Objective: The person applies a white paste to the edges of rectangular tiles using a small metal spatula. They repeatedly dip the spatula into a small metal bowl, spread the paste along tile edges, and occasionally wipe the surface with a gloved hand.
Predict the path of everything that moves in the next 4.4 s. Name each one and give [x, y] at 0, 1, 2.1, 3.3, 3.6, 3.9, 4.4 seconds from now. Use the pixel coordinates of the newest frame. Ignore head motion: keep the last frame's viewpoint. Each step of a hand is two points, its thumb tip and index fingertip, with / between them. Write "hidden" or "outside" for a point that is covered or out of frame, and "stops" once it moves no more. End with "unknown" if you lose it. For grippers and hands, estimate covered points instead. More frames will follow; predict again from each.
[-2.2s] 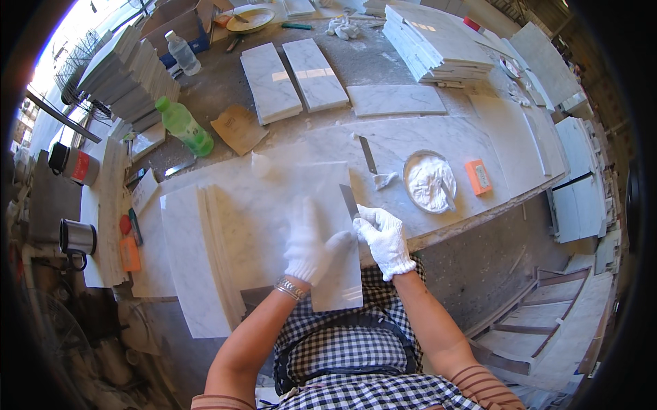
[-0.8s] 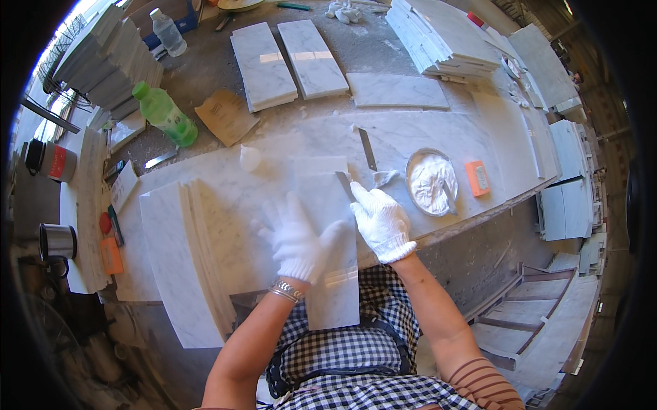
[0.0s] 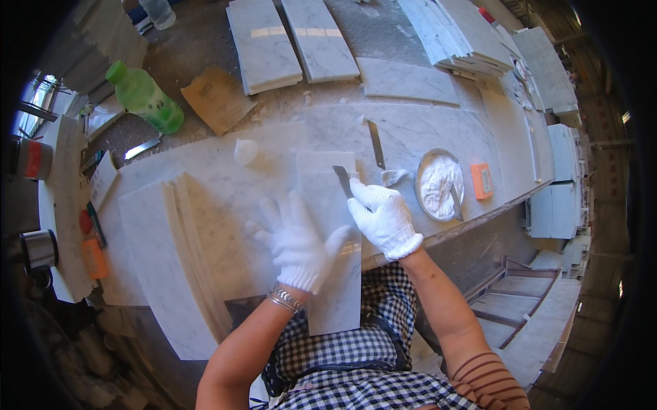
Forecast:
flat metal spatula blade: [344, 181] [344, 183] [398, 203] [329, 196] [327, 196] [321, 194] [336, 191]
left hand: [341, 231]/[290, 194] [334, 221]/[288, 187] [357, 227]/[335, 175] [324, 238]/[289, 202] [328, 239]/[288, 203] stops
right hand: [352, 200]/[350, 181] [351, 196]/[349, 183] [395, 220]/[400, 198] [338, 213]/[337, 194] [341, 211]/[335, 189] [341, 206]/[332, 187] [348, 204]/[340, 183]

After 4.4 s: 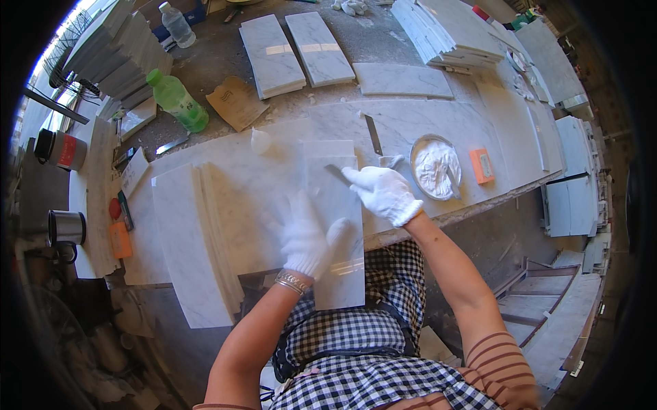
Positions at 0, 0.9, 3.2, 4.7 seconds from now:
flat metal spatula blade: [338, 174] [427, 207] [437, 184] [437, 184]
small crumpled gray sandpaper piece: [391, 161] [391, 161] [333, 172] hidden
left hand: [340, 223]/[300, 191] [356, 245]/[351, 202] [340, 258]/[317, 218] [336, 252]/[306, 213]
right hand: [352, 190]/[344, 171] [423, 219]/[427, 199] [336, 183]/[334, 178] [322, 196]/[319, 191]

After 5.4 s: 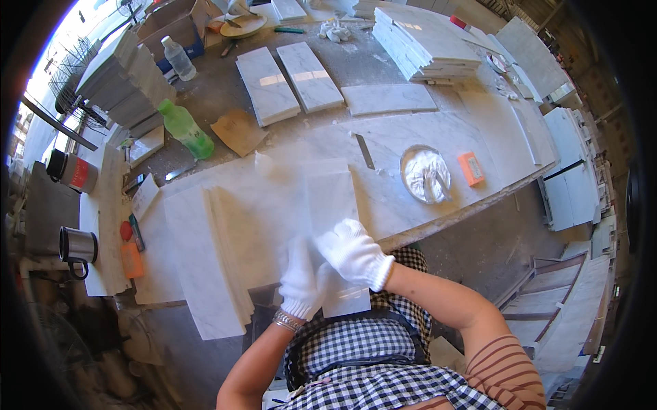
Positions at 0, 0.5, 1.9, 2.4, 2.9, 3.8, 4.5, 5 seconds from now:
small crumpled gray sandpaper piece: hidden hidden hidden [345, 253] [342, 249] [336, 241] [347, 244] [333, 275]
left hand: [325, 268]/[299, 235] [287, 280]/[267, 254] [329, 310]/[324, 293] [340, 313]/[334, 298] [338, 311]/[341, 306] stops
right hand: [326, 244]/[321, 239] [338, 277]/[334, 272] [339, 305]/[337, 294] [355, 272]/[351, 262] [346, 311]/[343, 303] [347, 256]/[340, 242] [359, 256]/[352, 242] [341, 283]/[335, 271]

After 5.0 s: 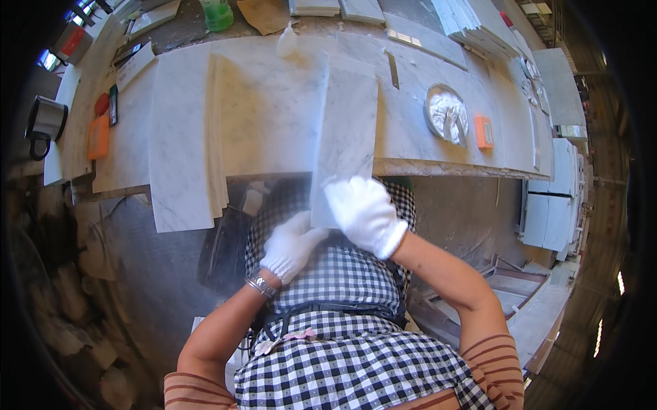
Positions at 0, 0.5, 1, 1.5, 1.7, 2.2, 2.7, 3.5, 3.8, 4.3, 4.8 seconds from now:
small crumpled gray sandpaper piece: [328, 183] [332, 166] hidden hidden hidden [334, 184] [346, 144] [336, 151] [348, 236] [384, 220] [369, 208]
left hand: [323, 232]/[320, 222] [323, 227]/[321, 219] [323, 229]/[322, 224] [320, 227]/[320, 220] [320, 228]/[319, 220] [319, 230]/[317, 224] [318, 228]/[317, 222] [314, 227]/[313, 223] [310, 228]/[309, 221] [328, 233]/[327, 190] [326, 275]/[322, 240]
right hand: [335, 195]/[331, 179] [339, 193]/[341, 183] [339, 212]/[337, 204] [330, 227]/[326, 216] [328, 234]/[325, 223] [342, 203]/[332, 190] [345, 181]/[344, 169] [334, 172]/[332, 167] [358, 246]/[347, 239] [388, 232]/[381, 219] [366, 227]/[363, 214]

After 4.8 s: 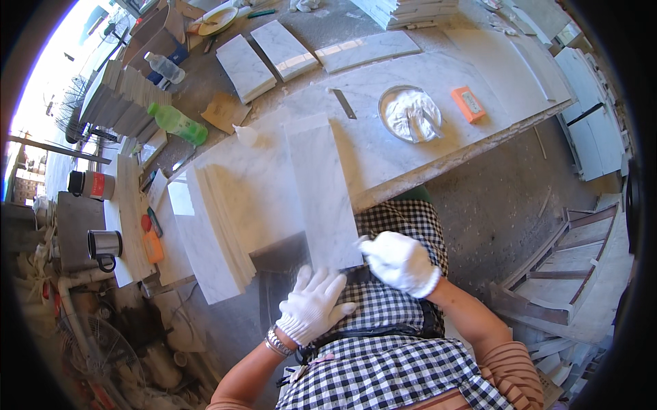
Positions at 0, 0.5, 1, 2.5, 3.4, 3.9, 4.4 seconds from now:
rectangular white marble tile: [324, 196] [324, 196] [324, 196] [328, 195] [193, 242] stops
small crumpled gray sandpaper piece: [361, 242] [353, 221] [346, 202] [353, 125] stops
left hand: [351, 308]/[340, 279] [334, 295]/[326, 279] [328, 290]/[324, 278] [340, 280]/[328, 253] [176, 245]/[184, 242] [164, 232]/[150, 227] [207, 230]/[176, 221]
right hand: [371, 257]/[363, 248] [334, 234]/[332, 226] [357, 214]/[345, 205] [355, 226]/[363, 210] [336, 253]/[334, 238] [374, 221]/[374, 207] [318, 236]/[307, 193]

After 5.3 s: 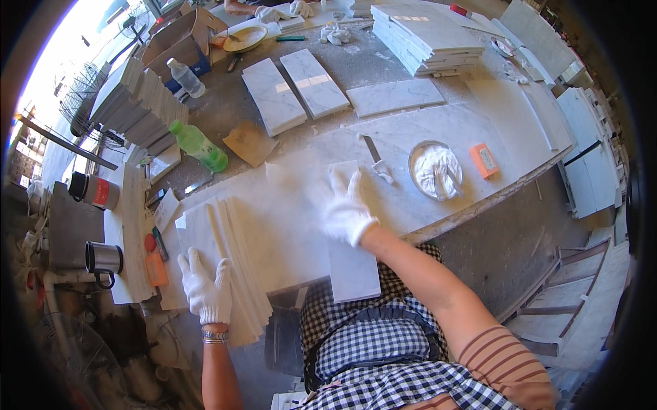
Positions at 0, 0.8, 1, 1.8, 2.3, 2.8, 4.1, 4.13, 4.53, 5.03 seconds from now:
flat metal spatula blade: [439, 186] [439, 186] [439, 186] [438, 186] [414, 225] [365, 272] [434, 247] [433, 247] [441, 209] [435, 198]
small translucent glue squeeze bottle: [275, 174] [275, 174] [275, 174] [275, 174] [275, 174] [275, 174] [264, 173] [266, 174] [287, 249] [330, 304]
left hand: [224, 264]/[189, 250] [215, 258]/[184, 246] [218, 260]/[189, 246] [336, 291]/[318, 262] [381, 277]/[375, 260] [373, 276]/[375, 277] [275, 174]/[253, 171] [275, 174]/[256, 173] [286, 253]/[284, 249] [326, 313]/[329, 305]
right hand: [309, 231]/[310, 191] [325, 236]/[328, 197] [359, 309]/[350, 276] [429, 198]/[440, 179] [426, 250]/[424, 235] [378, 291]/[381, 260] [435, 256]/[431, 252] [436, 255]/[431, 251] [447, 226]/[447, 217] [443, 213]/[443, 205]

